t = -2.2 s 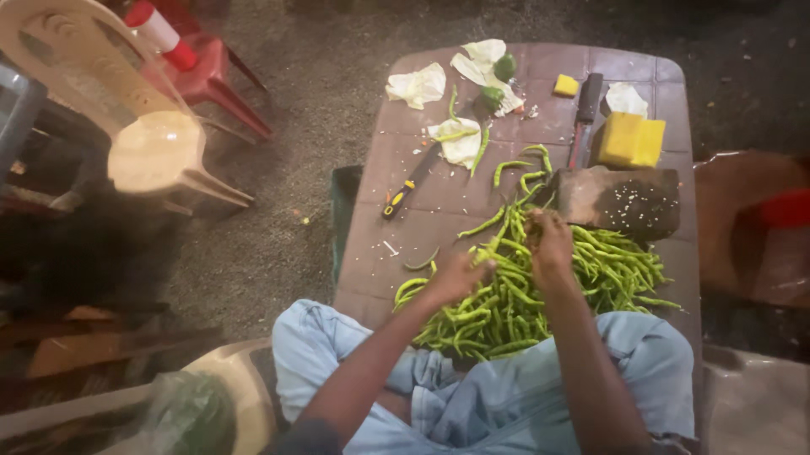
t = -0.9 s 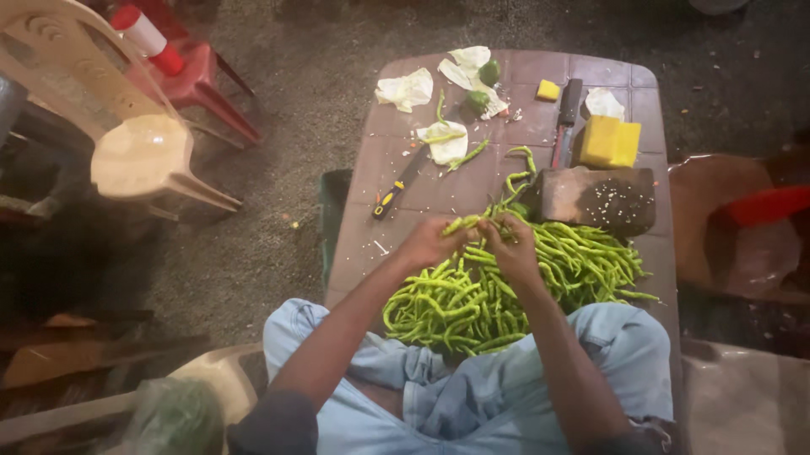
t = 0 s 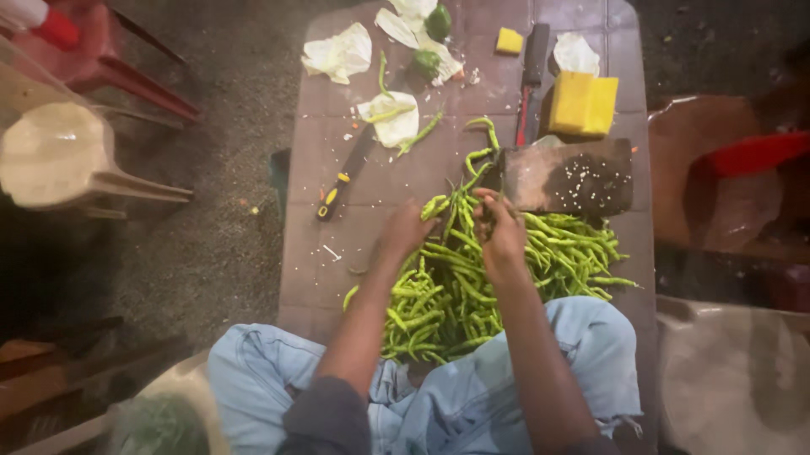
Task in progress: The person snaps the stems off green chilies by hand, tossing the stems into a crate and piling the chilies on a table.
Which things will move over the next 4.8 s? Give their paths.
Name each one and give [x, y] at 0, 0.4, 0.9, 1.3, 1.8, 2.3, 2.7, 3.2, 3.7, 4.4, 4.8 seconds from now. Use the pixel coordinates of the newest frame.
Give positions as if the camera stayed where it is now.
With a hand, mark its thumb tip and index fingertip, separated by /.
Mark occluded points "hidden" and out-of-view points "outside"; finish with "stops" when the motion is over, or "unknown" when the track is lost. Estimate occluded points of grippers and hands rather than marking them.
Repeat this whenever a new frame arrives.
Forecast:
bunch of chili stems: [487, 217] [469, 221] [460, 234] [447, 239] [475, 220] [474, 219] [444, 236] [439, 239] [487, 218] [482, 215] [479, 207]
small handful of green chilies: [434, 209] [408, 225] [402, 243] [409, 239] [406, 230] [408, 227] [371, 219] [386, 235] [418, 300] hidden hidden
straight green chili: [421, 133] [421, 133] [421, 133] [421, 133] [421, 133] [421, 133] [421, 133] [421, 133] [421, 133] [437, 122] [430, 221]
left hand: [440, 222]/[423, 212] [424, 239]/[414, 219] [416, 258]/[411, 243] [432, 250]/[427, 244] [434, 242]/[423, 251] [413, 242]/[409, 228] [393, 233]/[389, 233] [414, 245]/[404, 234] [435, 323]/[423, 292] [438, 138]/[431, 130] [435, 220]/[438, 207]
right hand: [487, 202]/[479, 196] [458, 210]/[449, 202] [443, 225]/[429, 223] [431, 231]/[432, 230] [470, 203]/[469, 206] [471, 201]/[467, 203] [431, 233]/[424, 231] [425, 237]/[424, 244] [483, 199]/[477, 209] [490, 193]/[482, 210] [466, 193]/[465, 210]

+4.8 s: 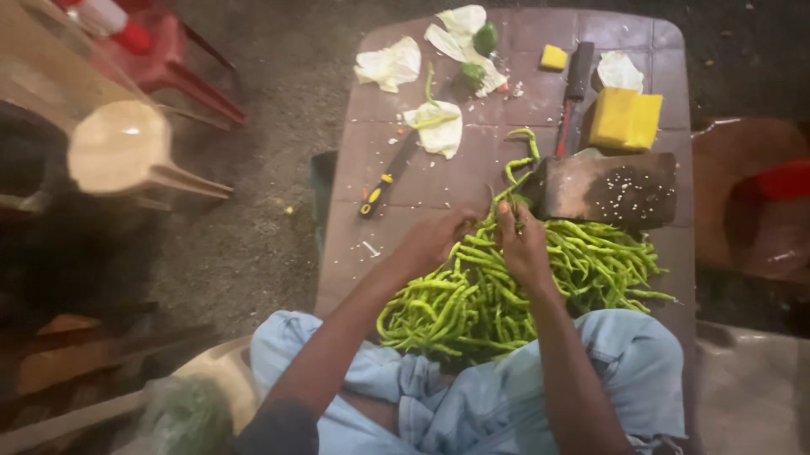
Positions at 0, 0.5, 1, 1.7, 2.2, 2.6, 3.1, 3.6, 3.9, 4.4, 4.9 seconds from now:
bunch of chili stems: [514, 221] [529, 222] [497, 228] [489, 239] [510, 229] [503, 223] [495, 233] [531, 216] [561, 217] [553, 215] [500, 218]
straight green chili: [468, 230] [469, 209] [446, 200] [412, 187] [435, 170] [454, 156] [476, 152] [463, 239] hidden hidden hidden
pale green chili: [434, 120] [434, 120] [434, 112] [436, 195] [491, 236] [474, 170] [492, 186] [472, 235] hidden hidden hidden
left hand: [470, 231]/[472, 219] [477, 222]/[467, 221] [432, 123]/[429, 112] [449, 199]/[442, 202] [484, 237]/[505, 218] [476, 171]/[489, 176] [498, 169]/[493, 177] [480, 250]/[470, 254] [483, 245]/[470, 247] [482, 192]/[477, 193] [481, 225]/[473, 213]
right hand: [502, 207]/[499, 223] [517, 206]/[512, 216] [488, 217]/[484, 230] [472, 229]/[456, 233] [499, 217]/[489, 219] [498, 206]/[485, 208] [481, 221]/[475, 235] [531, 194]/[520, 209] [570, 191]/[560, 203] [565, 195]/[552, 202] [489, 204]/[478, 214]

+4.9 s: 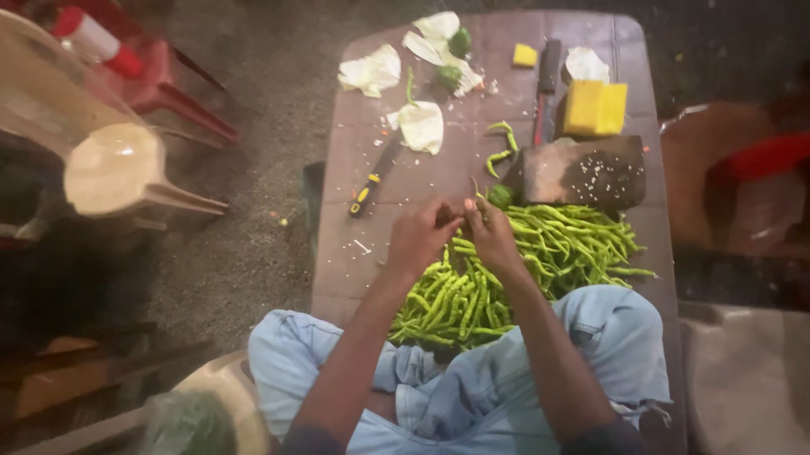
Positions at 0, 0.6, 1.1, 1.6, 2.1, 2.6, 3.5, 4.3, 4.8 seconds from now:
bunch of chili stems: [481, 217] [475, 235] [467, 240] [461, 238] [447, 237] [459, 234] [526, 210] [505, 217] [494, 233]
left hand: [462, 224]/[453, 213] [449, 240]/[440, 229] [444, 234]/[427, 195] [450, 256]/[445, 269] [439, 259]/[440, 276] [432, 253]/[425, 271] [469, 203]/[463, 202] [458, 192]/[451, 185] [449, 230]/[455, 219]
right hand: [469, 204]/[459, 214] [461, 226]/[451, 235] [450, 235]/[442, 238] [445, 238]/[445, 237] [441, 236]/[444, 225] [437, 235]/[433, 242] [534, 189]/[529, 194] [511, 200]/[501, 206] [495, 209]/[489, 235]

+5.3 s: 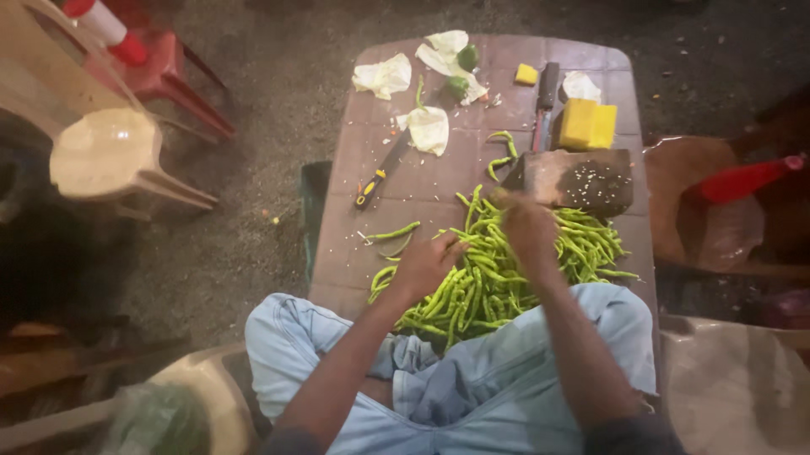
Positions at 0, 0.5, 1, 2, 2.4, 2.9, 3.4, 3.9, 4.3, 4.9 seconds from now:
bunch of chili stems: [516, 212] [560, 203] [551, 195] [516, 206] [532, 213] [520, 203] [497, 224] [493, 228] [497, 220] [501, 219]
hook-shaped green chili: [508, 138] [508, 138] [508, 138] [508, 138] [508, 138] [489, 141] [474, 215] hidden hidden hidden
bent green chili: [494, 164] [485, 162] [484, 163] [481, 267] hidden hidden hidden hidden hidden hidden
left hand: [462, 248]/[452, 249] [492, 166]/[484, 158] [484, 171]/[480, 164] [491, 277]/[477, 272] [480, 171]/[472, 169] [478, 156]/[471, 157] [478, 211]/[475, 206] [478, 233]/[477, 207] [472, 236]/[473, 228] [469, 255]/[462, 261]
right hand: [505, 204]/[501, 200] [563, 178]/[560, 195] [551, 176]/[545, 186] [501, 195]/[504, 202] [539, 191]/[536, 195] [513, 190]/[509, 187] [485, 223]/[477, 220] [480, 231]/[471, 227] [483, 219]/[486, 216] [491, 215]/[497, 215]

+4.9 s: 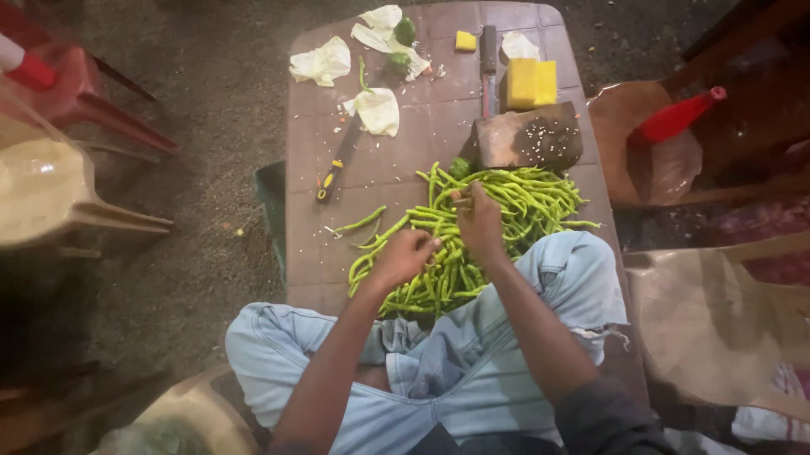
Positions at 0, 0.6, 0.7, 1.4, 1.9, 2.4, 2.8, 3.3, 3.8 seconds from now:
bunch of chili stems: [464, 202] [320, 195] [297, 187] hidden hidden hidden hidden hidden hidden
thin green chili: [362, 72] [362, 72] [362, 72] [362, 72] [362, 72] [362, 72] [362, 72] [362, 72] [349, 148]
left hand: [437, 242]/[431, 249] [319, 267]/[311, 258] [330, 265]/[321, 257] [356, 253]/[354, 247] [381, 267]/[381, 260] [373, 266]/[373, 259] [371, 256]/[373, 253] [343, 236]/[349, 235] [348, 237]/[354, 234]
right hand: [454, 199]/[460, 199] [311, 185]/[305, 188] [283, 177]/[283, 181] [348, 160]/[348, 155] [450, 229]/[449, 222] [438, 226]/[447, 224] [338, 181]/[336, 161] [393, 110]/[393, 92] [391, 167]/[388, 159]

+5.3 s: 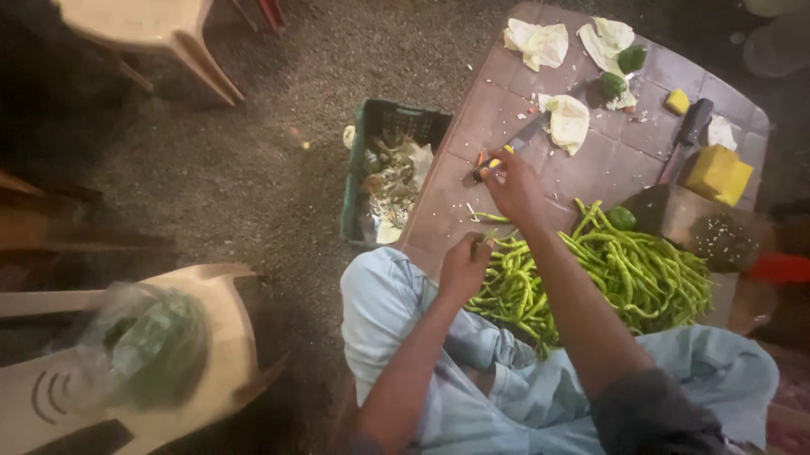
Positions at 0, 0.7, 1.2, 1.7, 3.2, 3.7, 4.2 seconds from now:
pile of green chilies: [585, 278] [585, 278] [585, 278] [587, 280] [585, 257] [588, 193] [607, 188]
left hand: [491, 241]/[483, 238] [512, 262]/[508, 246] [563, 334]/[548, 327] [546, 347]/[534, 338] [519, 269]/[543, 211] [533, 216]/[543, 163] [592, 272]/[588, 219]
right hand: [485, 173]/[493, 152] [645, 293]/[663, 279] [620, 285]/[626, 277] [612, 284]/[615, 271] [579, 299]/[660, 284] [565, 229]/[637, 207] [678, 262]/[684, 258]

